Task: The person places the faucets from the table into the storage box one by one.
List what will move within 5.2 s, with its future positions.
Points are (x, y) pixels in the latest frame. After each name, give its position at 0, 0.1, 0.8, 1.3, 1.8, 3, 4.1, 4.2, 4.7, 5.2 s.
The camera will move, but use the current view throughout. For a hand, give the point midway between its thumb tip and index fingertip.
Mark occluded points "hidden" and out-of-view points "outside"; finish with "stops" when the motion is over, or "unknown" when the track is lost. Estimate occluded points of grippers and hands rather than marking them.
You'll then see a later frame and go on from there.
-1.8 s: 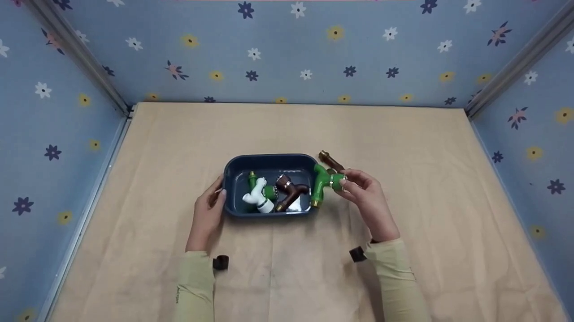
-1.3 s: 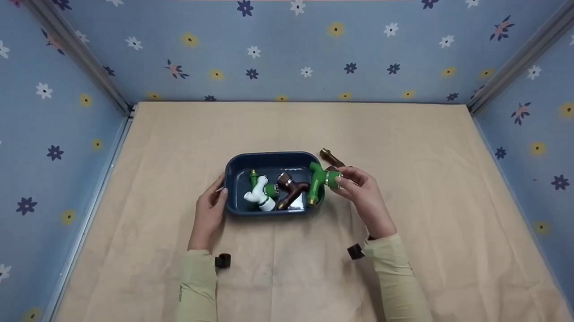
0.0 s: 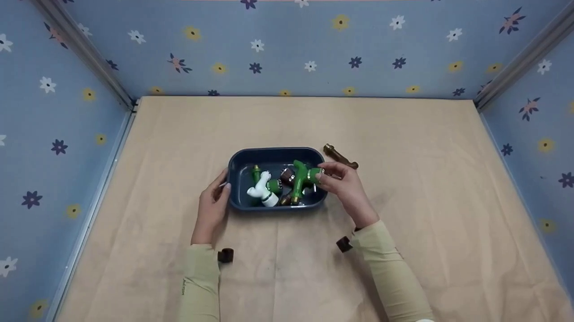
green faucet: (303, 177) (303, 177) (296, 179) (293, 179) (289, 180) stops
right hand: (311, 168) (310, 168) (303, 170) (298, 172) (294, 173) (296, 164) (304, 162) (305, 162) (318, 159) (337, 157)

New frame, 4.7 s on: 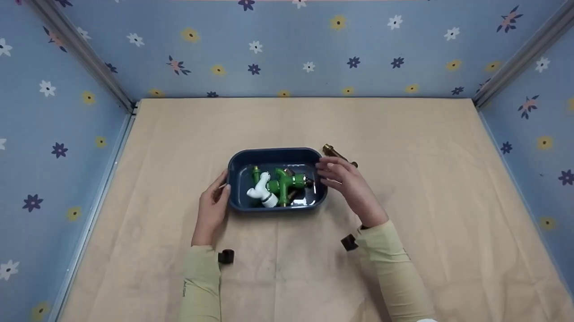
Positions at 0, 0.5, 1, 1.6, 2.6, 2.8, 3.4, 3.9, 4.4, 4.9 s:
right hand: (318, 159) (336, 157) (349, 158) (362, 159) (358, 156) (355, 155) (355, 153) (354, 153) (349, 154) (345, 154)

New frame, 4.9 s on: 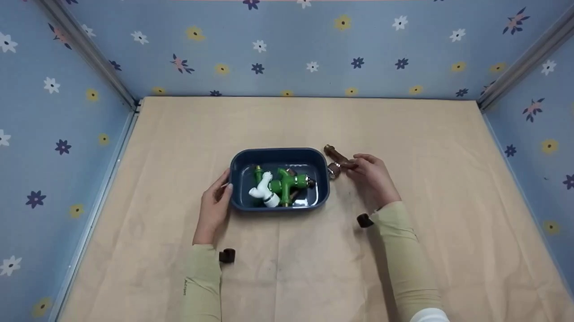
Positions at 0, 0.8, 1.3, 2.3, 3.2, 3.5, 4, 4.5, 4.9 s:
brown faucet: (340, 161) (339, 161) (343, 166) (356, 178) (352, 173) (339, 172) (312, 174) (295, 179) (289, 182)
right hand: (348, 155) (348, 159) (354, 163) (367, 175) (363, 170) (350, 168) (324, 170) (305, 174) (298, 177)

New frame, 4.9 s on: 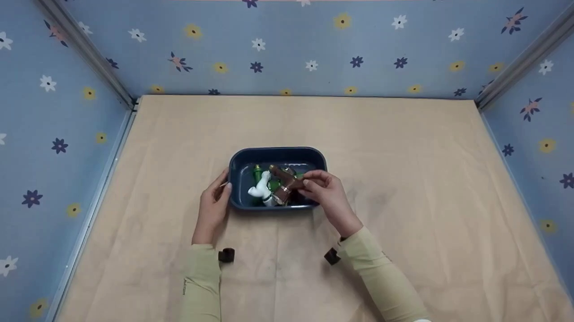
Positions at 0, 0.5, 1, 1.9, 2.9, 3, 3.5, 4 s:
right hand: (298, 176) (293, 175) (289, 172) (298, 172) (309, 176) (313, 178) (339, 186) (354, 185)

